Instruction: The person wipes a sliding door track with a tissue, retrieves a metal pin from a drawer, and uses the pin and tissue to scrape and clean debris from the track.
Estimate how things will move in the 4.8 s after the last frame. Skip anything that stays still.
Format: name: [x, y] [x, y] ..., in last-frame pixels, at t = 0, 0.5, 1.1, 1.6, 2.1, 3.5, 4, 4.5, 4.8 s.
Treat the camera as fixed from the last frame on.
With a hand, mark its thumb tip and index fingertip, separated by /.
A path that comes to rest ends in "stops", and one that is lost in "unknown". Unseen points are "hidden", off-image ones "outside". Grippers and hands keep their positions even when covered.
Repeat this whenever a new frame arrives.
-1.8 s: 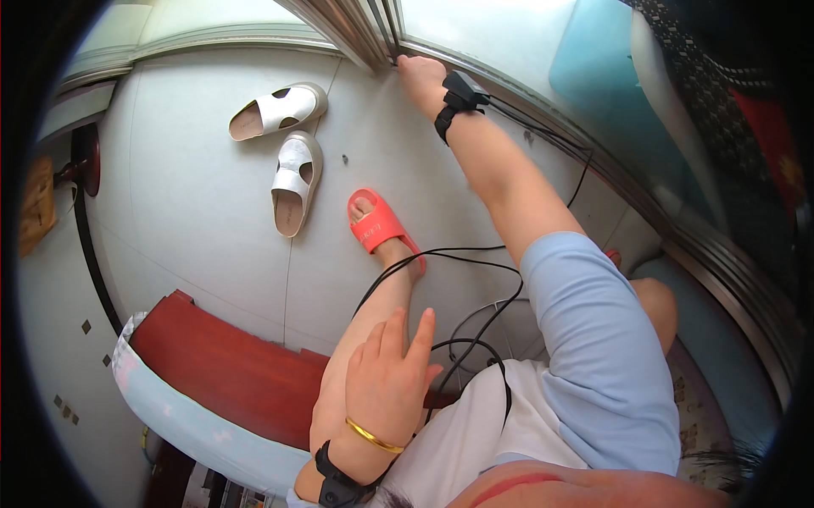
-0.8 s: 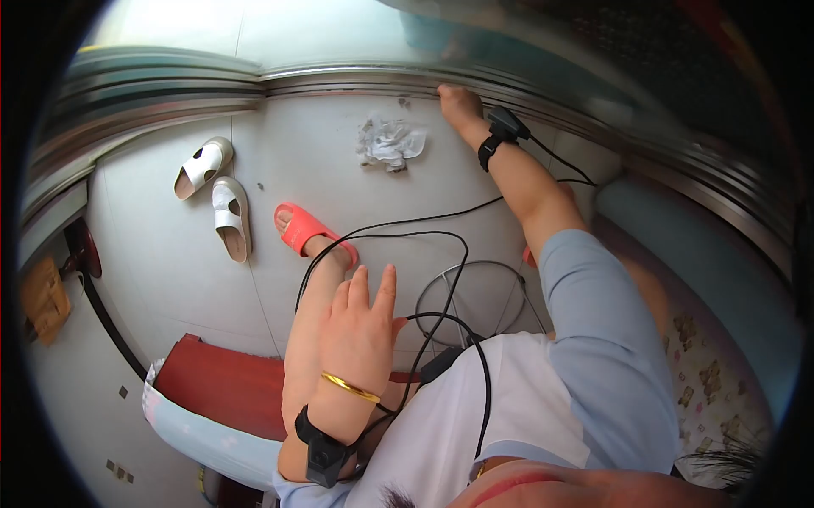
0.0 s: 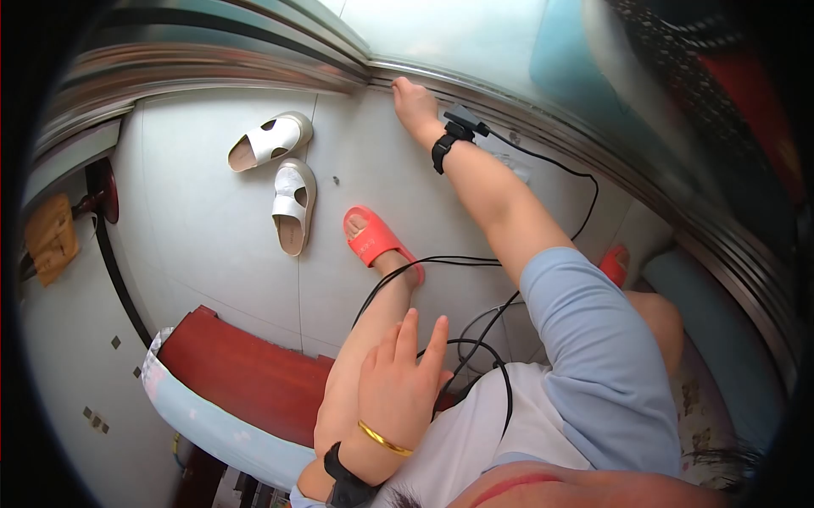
thin L-shaped metal pin: hidden hidden hidden hidden hidden [539, 143] [589, 164] [567, 150] [554, 143]
left hand: [437, 373]/[443, 323] [422, 380]/[422, 328] [490, 387]/[508, 342] [547, 364]/[564, 321] [528, 337]/[540, 295] [529, 337]/[541, 295] [536, 334]/[549, 293] stops
right hand: [395, 87]/[395, 87] [383, 86]/[385, 87] [515, 132]/[513, 129] [580, 159]/[578, 158] [524, 131]/[522, 131] [546, 145]/[544, 146] [595, 165]/[591, 162] [577, 150]/[573, 150] [556, 143]/[551, 145]

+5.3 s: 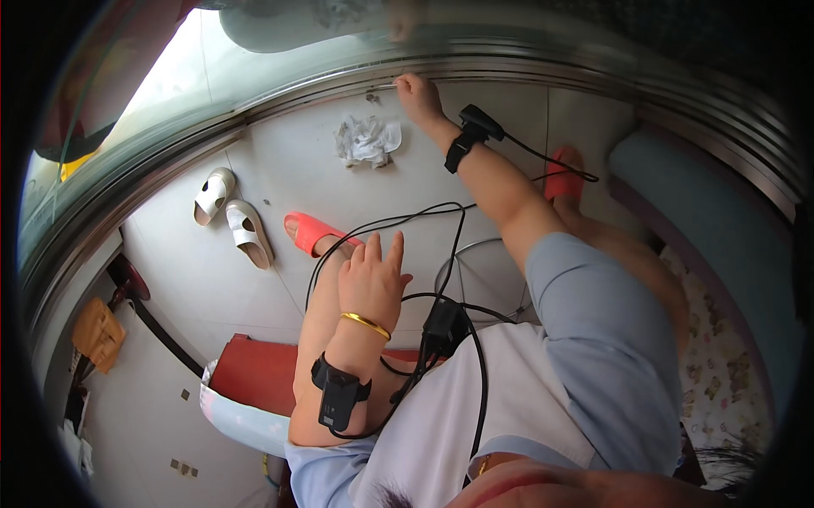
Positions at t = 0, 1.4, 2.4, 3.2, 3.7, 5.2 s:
thin L-shaped metal pin: [387, 86] [461, 163] stops
left hand: [405, 277]/[399, 235] [352, 418]/[327, 410] [440, 462]/[442, 450] [444, 440]/[435, 438] [446, 444]/[433, 442] [452, 445]/[449, 440]
right hand: [398, 79]/[398, 80] [478, 371]/[457, 341] [505, 465]/[485, 439] [481, 452]/[457, 451] [483, 450]/[461, 451] [483, 442]/[476, 443]

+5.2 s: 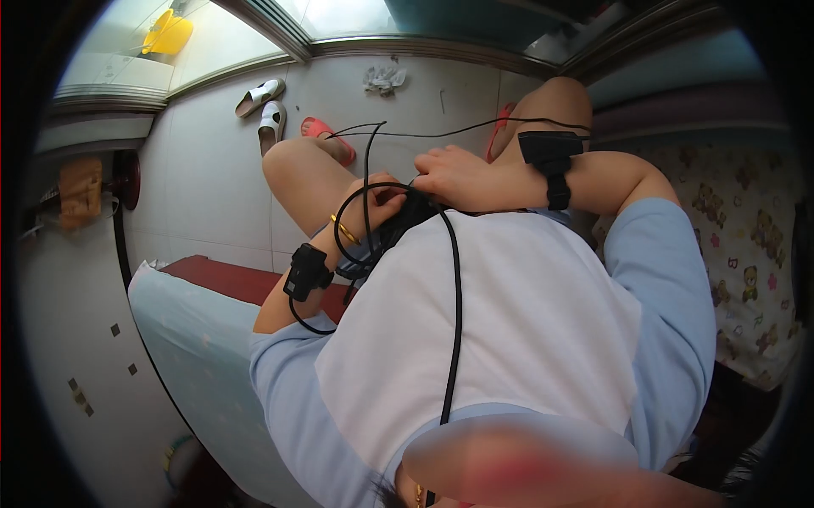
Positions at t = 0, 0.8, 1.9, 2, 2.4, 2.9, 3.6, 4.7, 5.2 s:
thin L-shaped metal pin: [441, 100] [441, 100] [441, 100] [441, 100] [438, 88] [431, 50] [423, 52] hidden hidden
left hand: [401, 199]/[399, 193] [380, 208]/[385, 199] [409, 111]/[417, 100] [408, 105]/[415, 93] stops
right hand: [437, 199]/[429, 192] [426, 167]/[416, 164] [452, 91]/[457, 91] [447, 95]/[452, 95] [437, 92]/[440, 93] [439, 51]/[440, 52] [433, 51]/[434, 53] [410, 47]/[409, 51] [431, 53]/[427, 58]

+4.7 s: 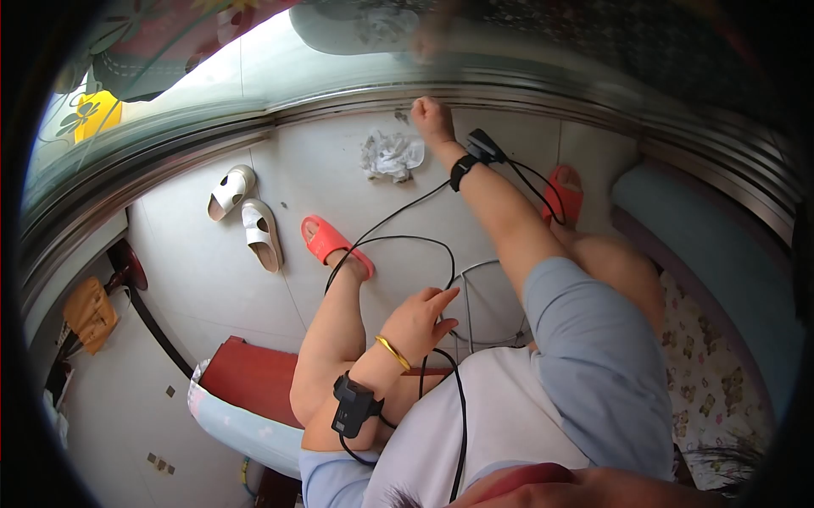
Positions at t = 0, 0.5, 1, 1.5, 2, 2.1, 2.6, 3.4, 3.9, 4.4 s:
thin L-shaped metal pin: hidden hidden [415, 118] [425, 110] [399, 105] [399, 106] [391, 135] [419, 106] hidden hidden
right hand: [420, 101]/[419, 106] [453, 101]/[448, 111] [424, 106]/[420, 113] [432, 105]/[431, 108] [408, 109]/[405, 107] [408, 108]/[407, 108] [400, 134]/[399, 134] [429, 96]/[426, 98] [427, 104]/[425, 103] [407, 104]/[407, 105]

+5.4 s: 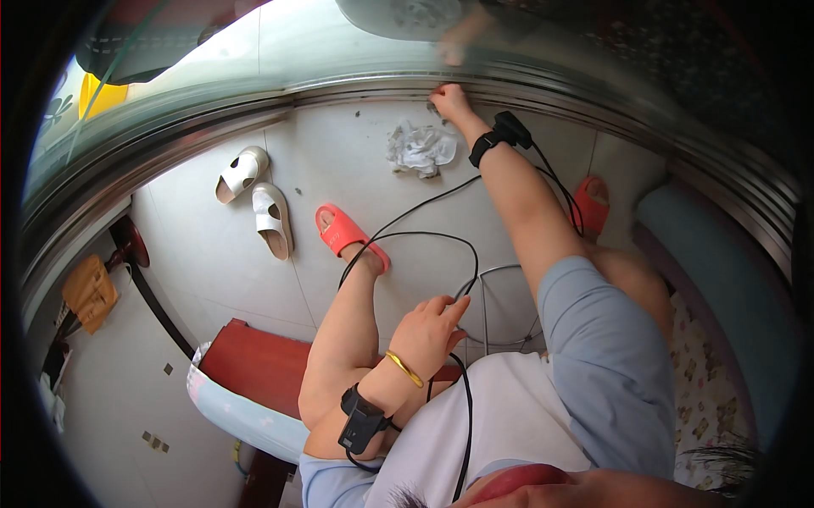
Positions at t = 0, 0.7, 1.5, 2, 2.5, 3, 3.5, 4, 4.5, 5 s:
thin L-shaped metal pin: [430, 94] hidden hidden hidden hidden hidden hidden hidden [511, 106] [520, 106]
right hand: [428, 94]/[430, 95] [428, 99]/[429, 100] [500, 106]/[500, 109] [372, 97]/[373, 100] [402, 99]/[403, 100] [428, 100]/[427, 100] [372, 99]/[372, 100] [429, 97]/[430, 97] [520, 112]/[519, 115] [529, 107]/[527, 106]

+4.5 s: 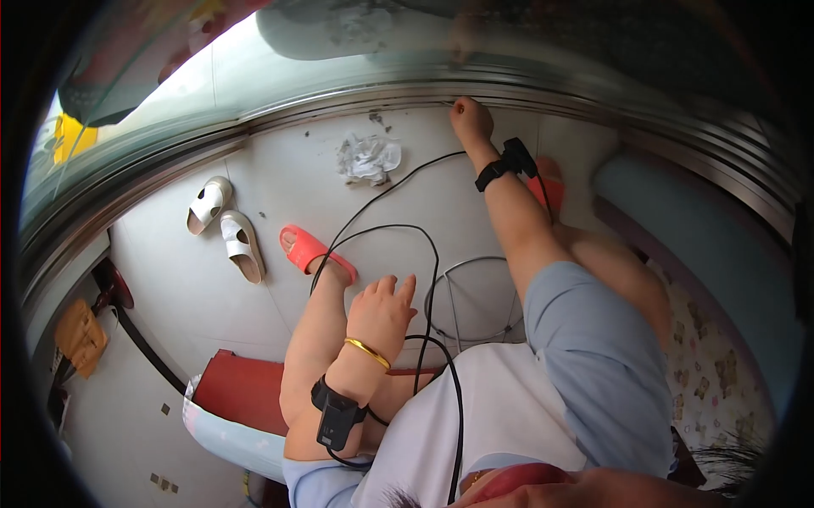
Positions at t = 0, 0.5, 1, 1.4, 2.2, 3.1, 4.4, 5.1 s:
thin L-shaped metal pin: [448, 104] [457, 102] [440, 105] [437, 101] [443, 105] [403, 111] [370, 110] [397, 105]
right hand: [457, 108]/[457, 111] [466, 102]/[464, 101] [446, 103]/[444, 103] [444, 101]/[443, 101] [450, 106]/[449, 107] [414, 109]/[411, 110] [377, 108]/[379, 106] [400, 100]/[400, 98]

